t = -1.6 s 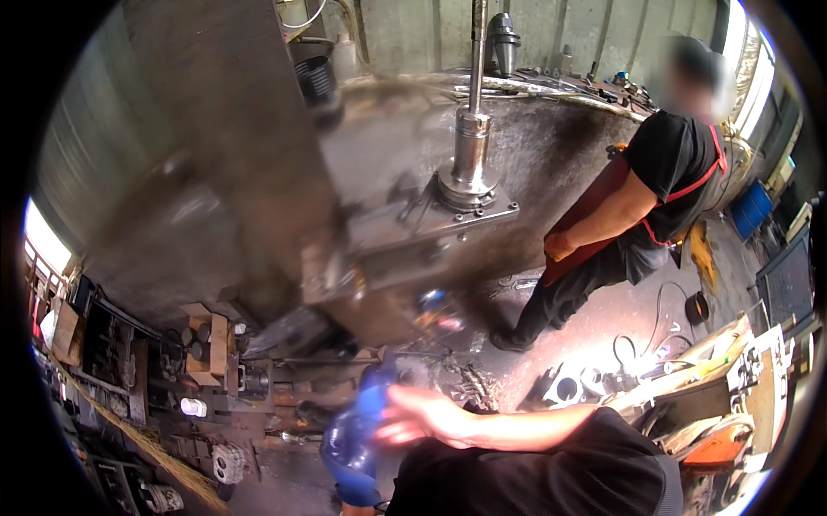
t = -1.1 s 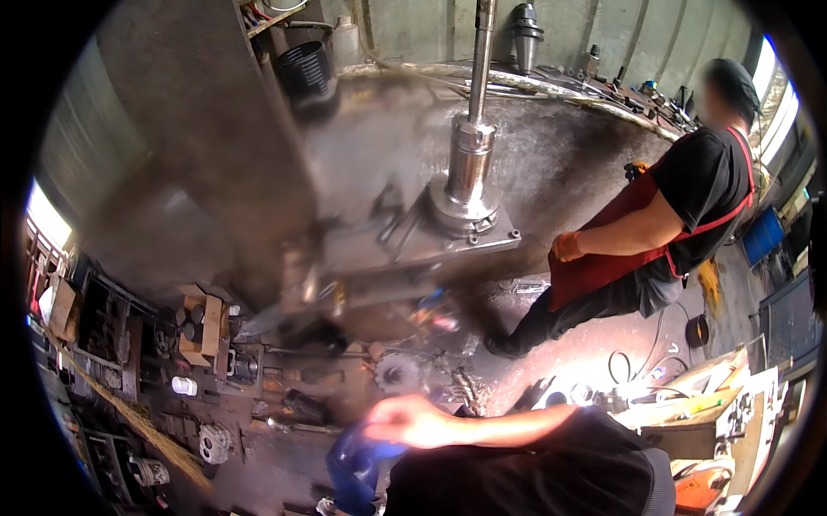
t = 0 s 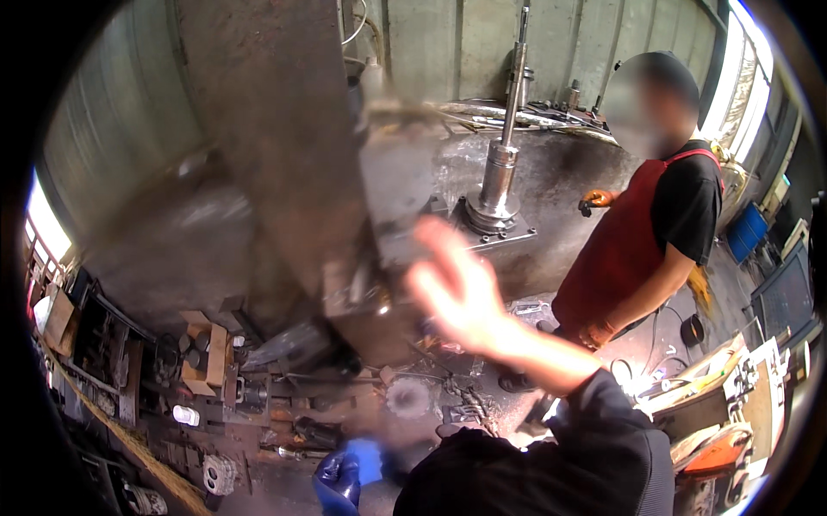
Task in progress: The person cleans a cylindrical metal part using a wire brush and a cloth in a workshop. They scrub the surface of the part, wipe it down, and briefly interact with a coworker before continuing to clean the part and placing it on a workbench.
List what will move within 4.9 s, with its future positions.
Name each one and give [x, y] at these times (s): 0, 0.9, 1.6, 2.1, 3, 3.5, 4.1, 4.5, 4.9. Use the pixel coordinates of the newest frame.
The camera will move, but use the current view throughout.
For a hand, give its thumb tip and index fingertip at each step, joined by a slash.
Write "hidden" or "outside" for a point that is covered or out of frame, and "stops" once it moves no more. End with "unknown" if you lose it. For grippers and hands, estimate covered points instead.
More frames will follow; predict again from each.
left hand: [344, 467]/[343, 457] [303, 509]/[301, 502] outside outside outside unknown
right hand: [405, 277]/[408, 243] [487, 52]/[478, 31] outside outside outside unknown

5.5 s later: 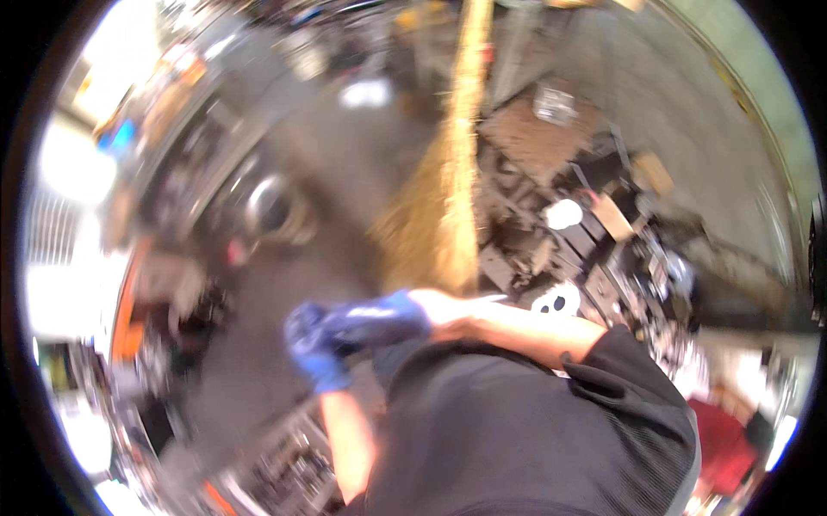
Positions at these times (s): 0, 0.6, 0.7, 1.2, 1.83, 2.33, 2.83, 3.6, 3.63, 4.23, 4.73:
left hand: [313, 310]/[310, 307] [312, 203]/[314, 191] [308, 193]/[308, 183] [288, 135]/[291, 128] [310, 27]/[312, 27] outside outside outside outside [201, 2]/[202, 2] [195, 13]/[196, 14]
right hand: [382, 323]/[363, 322] [320, 184]/[325, 159] [303, 170]/[309, 147] [301, 109]/[296, 109] [302, 15]/[297, 19] outside outside/[234, 1] outside outside outside outside/[210, 0]

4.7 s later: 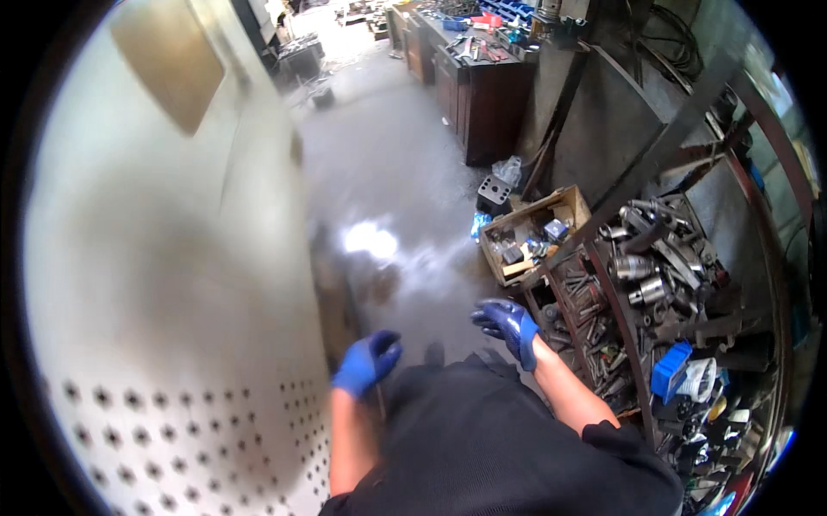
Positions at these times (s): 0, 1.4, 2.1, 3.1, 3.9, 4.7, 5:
left hand: [396, 349]/[395, 338] [388, 79]/[390, 80] [418, 48]/[422, 50] [443, 22]/[448, 24] outside outside outside
right hand: [486, 306]/[477, 305] [435, 79]/[436, 80] [464, 54]/[469, 59] [459, 55]/[466, 61] [471, 78]/[476, 83] stops

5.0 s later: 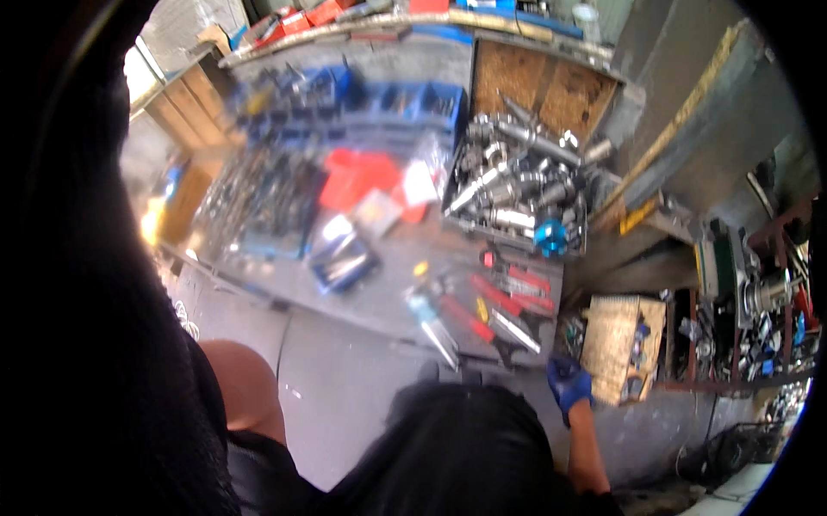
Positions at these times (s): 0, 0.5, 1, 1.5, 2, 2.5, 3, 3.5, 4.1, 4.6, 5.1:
left hand: [236, 329]/[183, 49] [182, 418]/[112, 114] [385, 315]/[385, 303] [381, 322]/[381, 317] [376, 315]/[376, 312] [375, 315]/[376, 313] [384, 321]/[379, 313] [383, 323]/[378, 314] [468, 310]/[476, 302] [737, 313]/[741, 295] [775, 267]/[777, 261]
right hand: [550, 365]/[551, 357] [531, 363]/[535, 352] [540, 361]/[541, 353] [546, 347]/[546, 338] [794, 286]/[795, 276] [792, 274]/[790, 266] [797, 277]/[799, 278] [795, 282]/[797, 276] [793, 282]/[800, 273] [782, 262]/[781, 250] [780, 257]/[780, 245]

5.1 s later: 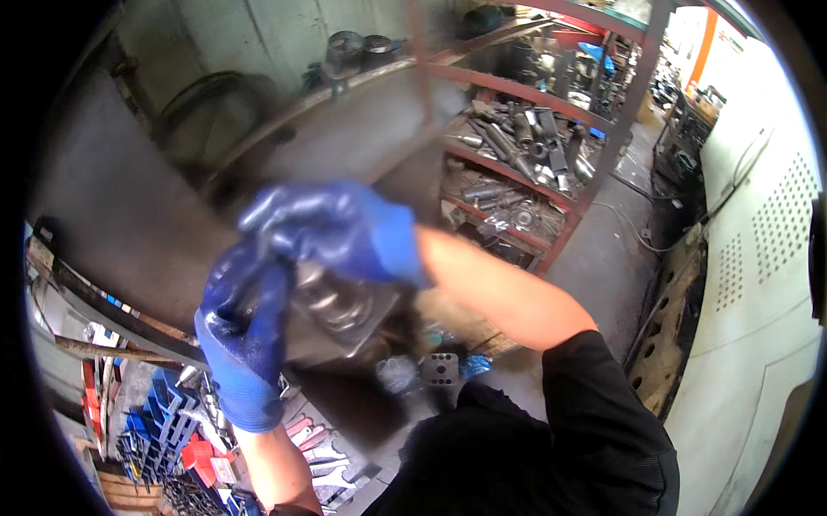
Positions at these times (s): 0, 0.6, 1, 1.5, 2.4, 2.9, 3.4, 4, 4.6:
left hand: [273, 273]/[275, 254] [307, 269]/[298, 240] [284, 262]/[289, 250] [284, 264]/[286, 249] [275, 263]/[271, 248] [346, 337]/[309, 314] [345, 333]/[312, 315] [349, 335]/[317, 316] [277, 320]/[260, 300]
right hand: [274, 240]/[257, 232] [287, 250]/[271, 255] [295, 205]/[267, 213] [336, 335]/[286, 247] [330, 331]/[298, 267] [336, 333]/[301, 261] [334, 332]/[299, 261] stops

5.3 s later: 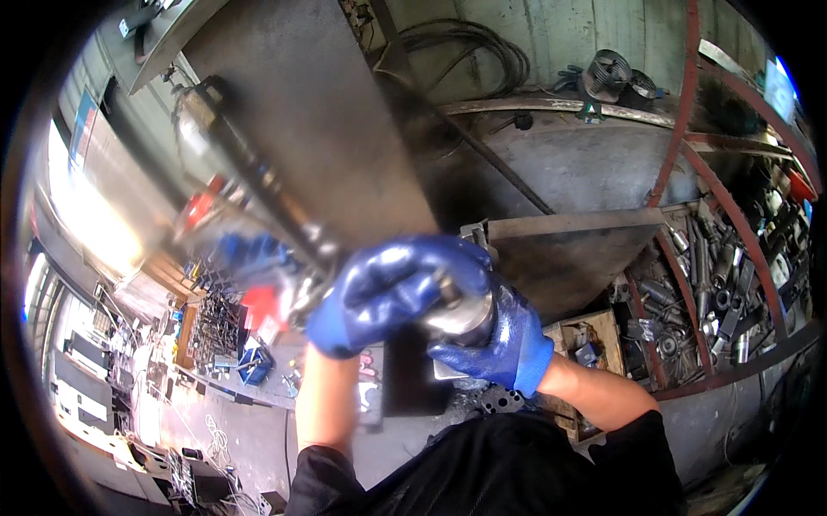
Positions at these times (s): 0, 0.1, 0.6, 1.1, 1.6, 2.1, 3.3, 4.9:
cylindrical steel tool holder with cutter: [460, 313] [460, 313] [460, 313] [460, 313] [460, 313] [460, 313] [456, 304] [333, 323]
left hand: [410, 294]/[441, 259] [423, 289]/[445, 262] [443, 285]/[462, 291] [437, 302]/[441, 280] [448, 297]/[451, 279] [464, 293]/[483, 257] [502, 356]/[460, 249] [331, 318]/[349, 284]
right hand: [435, 357]/[444, 274] [439, 352]/[451, 274] [435, 349]/[457, 267] [477, 288]/[454, 257] [478, 280]/[448, 260] [489, 276]/[458, 284] [465, 290]/[476, 270] [585, 312]/[557, 289]

